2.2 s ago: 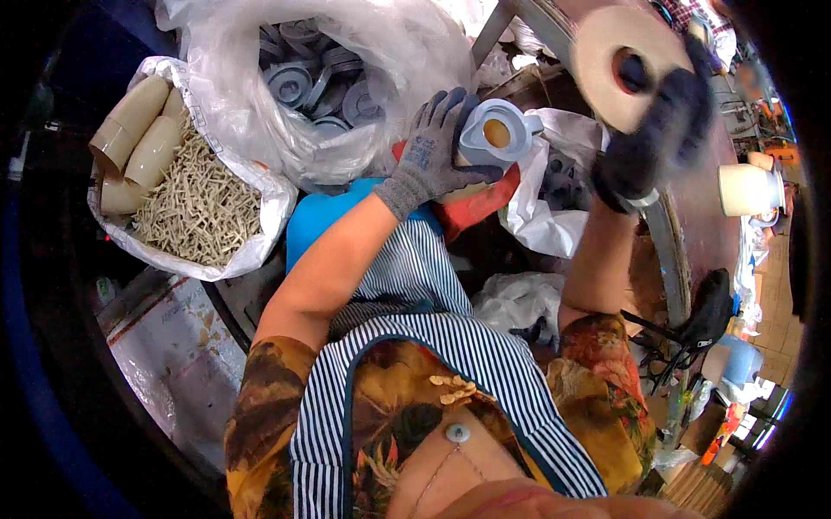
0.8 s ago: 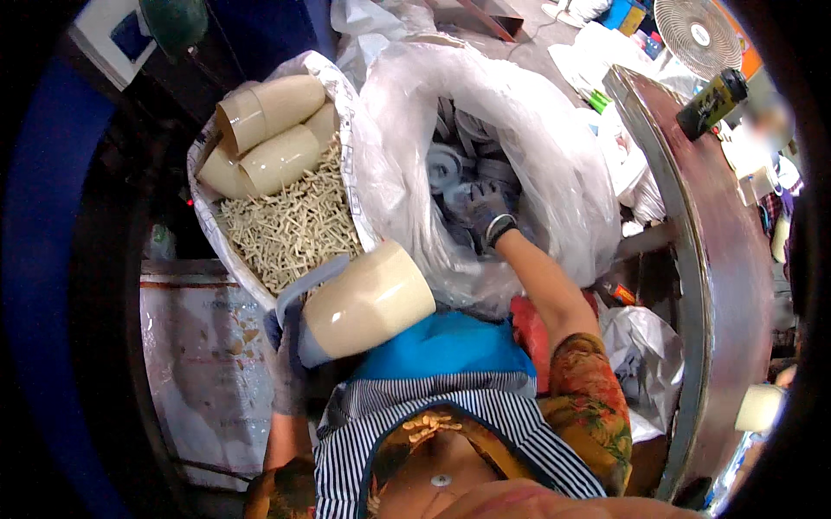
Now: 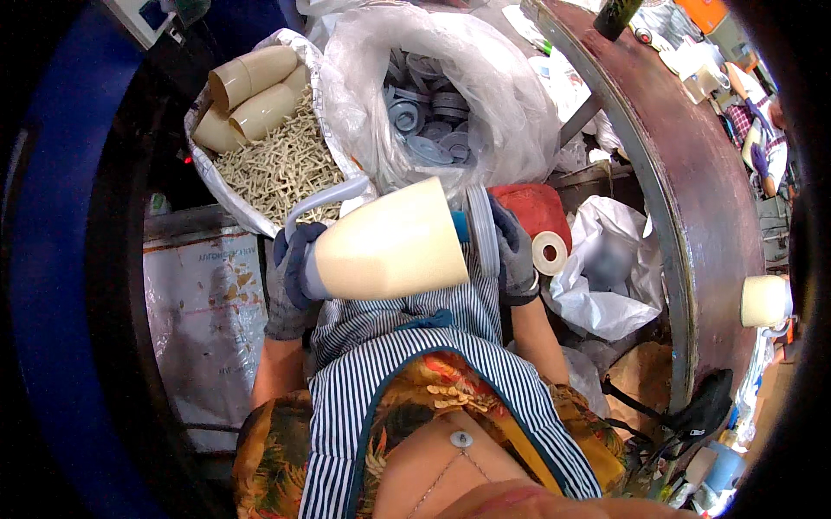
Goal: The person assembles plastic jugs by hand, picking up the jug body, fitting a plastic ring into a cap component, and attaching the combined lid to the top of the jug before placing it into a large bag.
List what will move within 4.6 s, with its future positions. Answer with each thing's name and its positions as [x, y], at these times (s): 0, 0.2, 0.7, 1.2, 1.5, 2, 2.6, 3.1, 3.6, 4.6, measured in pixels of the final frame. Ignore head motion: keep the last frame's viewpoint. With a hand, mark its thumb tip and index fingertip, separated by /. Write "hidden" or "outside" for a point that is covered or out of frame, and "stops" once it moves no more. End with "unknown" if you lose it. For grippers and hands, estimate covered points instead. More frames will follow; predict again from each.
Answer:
cream jug with grey handle top: [386, 243] [387, 252] [422, 284] [689, 268] [764, 310] hidden hidden hidden hidden hidden
clear bag of grey handle tops: [580, 376] [580, 376] [580, 376] [580, 376] [580, 376] [541, 422] [514, 444] [516, 448] [536, 444] [516, 450]
left hand: [328, 258]/[315, 231] [326, 251]/[320, 228] [374, 326]/[397, 293] [521, 224]/[551, 166] [460, 216]/[467, 189] [411, 195]/[410, 175] [413, 186]/[406, 166] [418, 185]/[413, 167] [411, 193]/[407, 176] [404, 186]/[401, 172]
right hand: [478, 234]/[481, 201] [468, 253]/[470, 207] [441, 257]/[420, 246] [732, 341]/[736, 322] [751, 253]/[767, 254] [539, 388]/[548, 385] [489, 377]/[497, 386] [468, 379]/[495, 391] [509, 392]/[523, 396] [435, 421]/[445, 410]

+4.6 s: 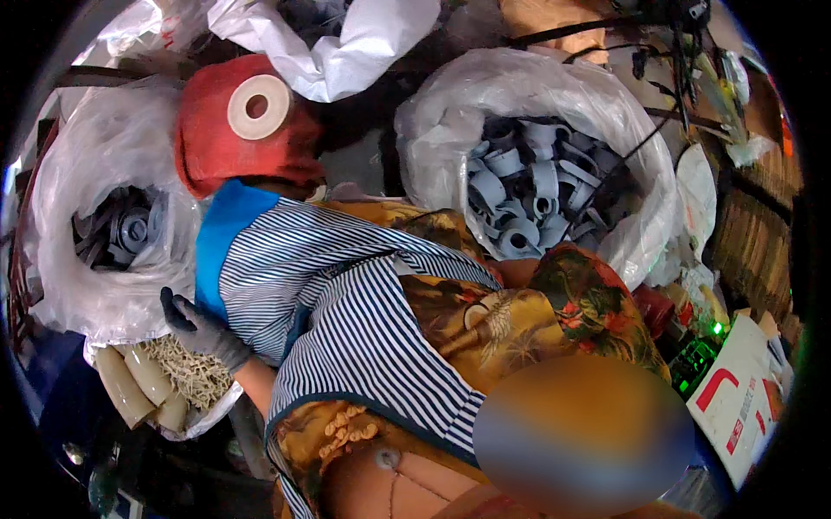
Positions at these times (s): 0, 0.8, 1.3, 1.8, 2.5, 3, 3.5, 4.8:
clear bag of grey handle tops: [539, 171] [540, 180] [538, 173] [533, 163] [515, 150] [504, 153] [411, 154] [411, 154]
cream plastic jug body: hidden hidden hidden hidden hidden [284, 415] [284, 415] [228, 246]
left hand: [175, 302]/[166, 295] [170, 297]/[162, 284] [172, 293]/[166, 283] [190, 307]/[179, 298] [194, 309]/[185, 298] [196, 309]/[186, 298] [313, 417]/[316, 428] [216, 396]/[190, 408]
right hand: [463, 245]/[454, 228] [533, 304]/[536, 274] [554, 286]/[552, 251] [574, 244]/[555, 214] [519, 256]/[503, 229] [451, 213]/[442, 185] [443, 163]/[425, 127] [240, 351]/[139, 325]

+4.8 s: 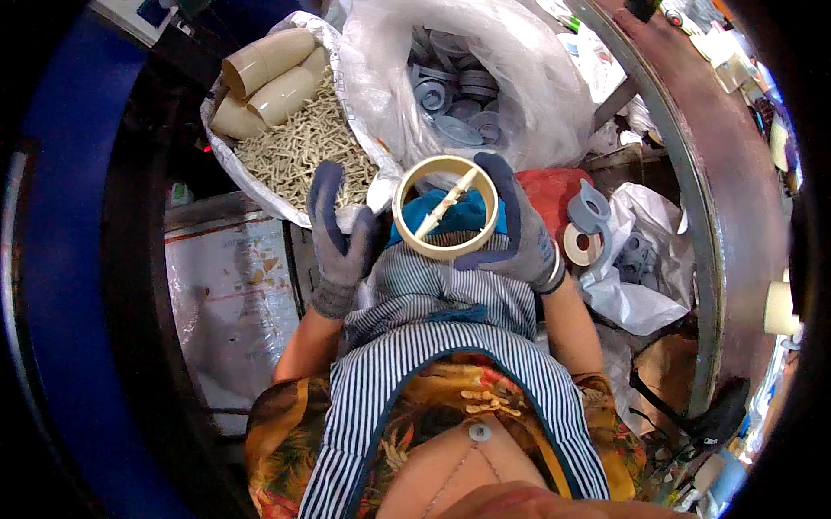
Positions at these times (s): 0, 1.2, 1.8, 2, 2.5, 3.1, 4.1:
beige ring-shaped pressing tool: [583, 243] [583, 243] [583, 243] [583, 243] [583, 243] [583, 243] [640, 263]
cream plastic jug body: [445, 208] [421, 220] [425, 270] [459, 274] [464, 282] [461, 289] [561, 216]
grey jug top with handle: [590, 210] [590, 210] [588, 205] [603, 205] [483, 192] [482, 205] [596, 181]
cream plastic sprue stick: [445, 205] [345, 160] hidden hidden hidden hidden hidden
left hand: [377, 220]/[356, 180] [317, 126]/[324, 126] [422, 209]/[442, 194] [457, 230]/[470, 201] [457, 214]/[467, 194] [465, 228]/[471, 193] [583, 215]/[585, 145]
right hand: [461, 267]/[490, 163] [428, 254]/[446, 165] [574, 232]/[591, 212] [608, 225]/[620, 216] [526, 192]/[515, 193] [518, 211]/[518, 198] [634, 262]/[660, 247]

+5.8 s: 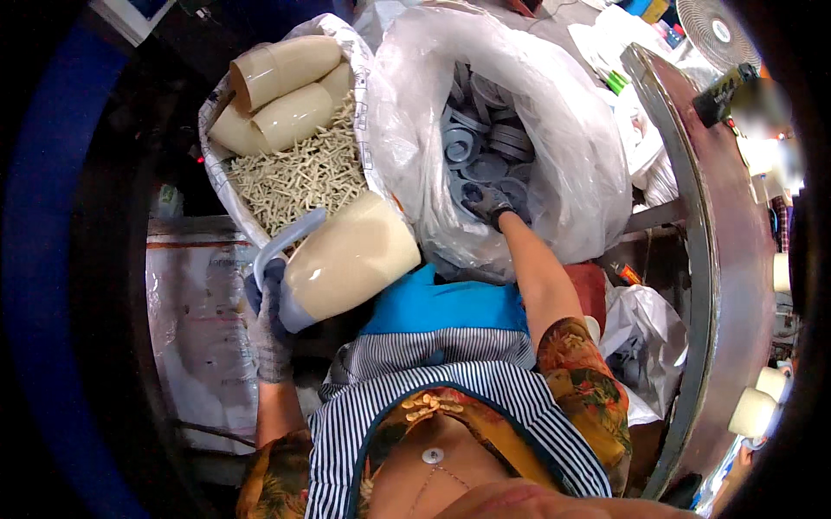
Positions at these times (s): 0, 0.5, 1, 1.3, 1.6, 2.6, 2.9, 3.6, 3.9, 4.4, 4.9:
cream plastic jug body: [351, 257] [431, 297] [445, 348] [446, 357] [447, 324] [415, 374] [486, 366] [764, 373] [756, 403] stops
grey jug top with handle: [288, 296] [330, 336] [345, 393] [351, 409] [347, 383] [345, 402] [413, 386] hidden hidden hidden hidden
round grey jug base: [500, 199] [524, 307] [540, 384] [535, 391] [539, 341] [497, 428] hidden hidden hidden hidden hidden
clear bag of round grey bases: [493, 145] [493, 145] [493, 145] [493, 145] [493, 145] [493, 145] [493, 145] [493, 145] [492, 143] [502, 151] [510, 175]
left hand: [266, 275]/[273, 263] [334, 290]/[334, 256] [364, 318]/[363, 302] [346, 313]/[373, 321] [335, 273]/[363, 282] [363, 290]/[388, 295] [435, 328]/[445, 296] [449, 178]/[423, 160] [457, 106]/[411, 92] [417, 104]/[409, 92] [399, 124]/[396, 113]
right hand: [462, 203]/[472, 184] [519, 320]/[529, 262] [519, 404]/[543, 346] [521, 404]/[545, 352] [588, 346]/[609, 273] [499, 453]/[516, 394] [568, 425]/[611, 368] unknown

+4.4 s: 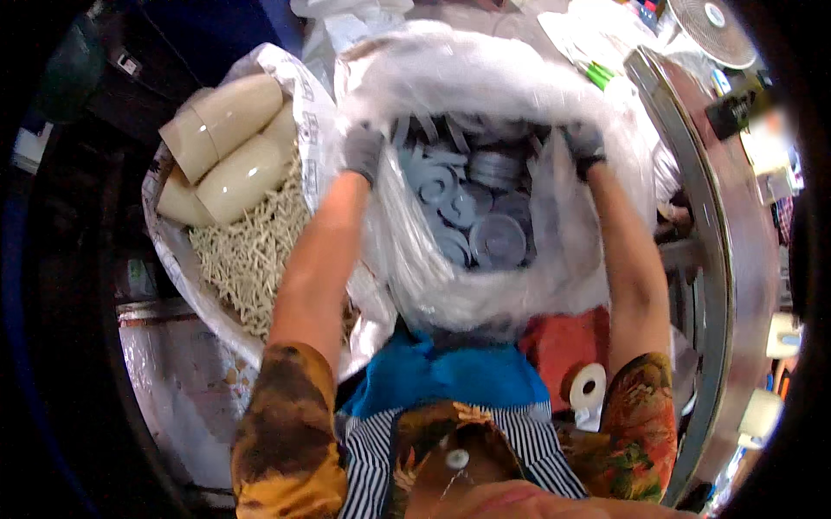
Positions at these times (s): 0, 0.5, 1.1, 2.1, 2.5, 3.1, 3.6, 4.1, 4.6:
clear bag of round grey bases: [487, 182] [501, 223] [486, 222] [498, 192] [484, 183] [486, 197] stops
cream plastic jug body: hidden hidden hidden hidden hidden hidden [233, 328] [228, 338] [230, 350]
left hand: [383, 139]/[371, 124] [361, 178]/[356, 161] [437, 344]/[438, 328] [453, 328]/[446, 305] [459, 310]/[452, 298] [213, 407]/[200, 419] [207, 316]/[184, 317] [240, 353]/[232, 347] [209, 346]/[219, 336]
right hand: [570, 121]/[573, 119] [649, 194]/[648, 189] [522, 336]/[515, 307] [559, 239]/[569, 230] [553, 269]/[564, 245] [544, 371]/[555, 350] [544, 367]/[551, 345] [429, 401]/[421, 380] [443, 442]/[439, 429]

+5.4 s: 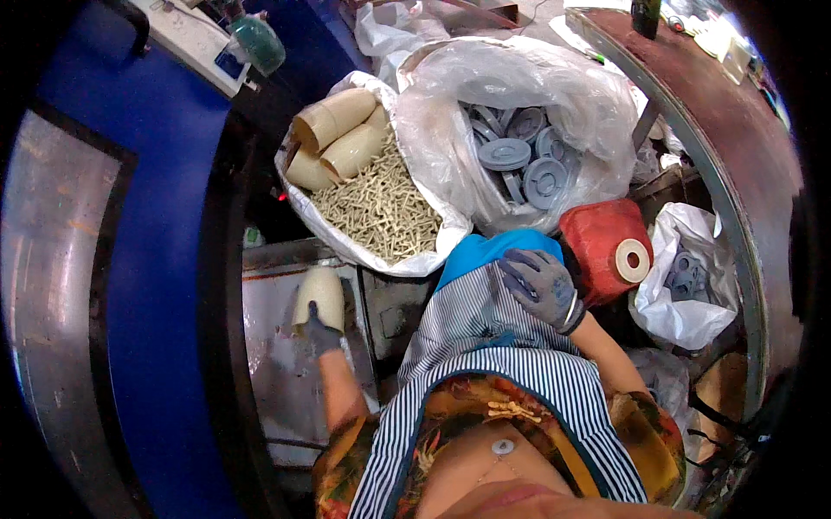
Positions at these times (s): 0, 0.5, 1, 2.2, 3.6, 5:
cream plastic jug body: [319, 301] [488, 254] [501, 260] [485, 293] [498, 286] [514, 298]
cream plastic sprue stick: hidden [483, 253] [495, 234] hidden hidden hidden
left hand: [316, 298]/[320, 293] [428, 313]/[412, 279] [479, 309]/[510, 275] [455, 237]/[464, 212] [479, 245]/[492, 225] [503, 227]/[527, 227]
right hand: [509, 293]/[504, 259] [502, 304]/[514, 206] [525, 304]/[523, 209] [649, 372]/[662, 368] [668, 397]/[683, 386] [565, 220]/[561, 223]

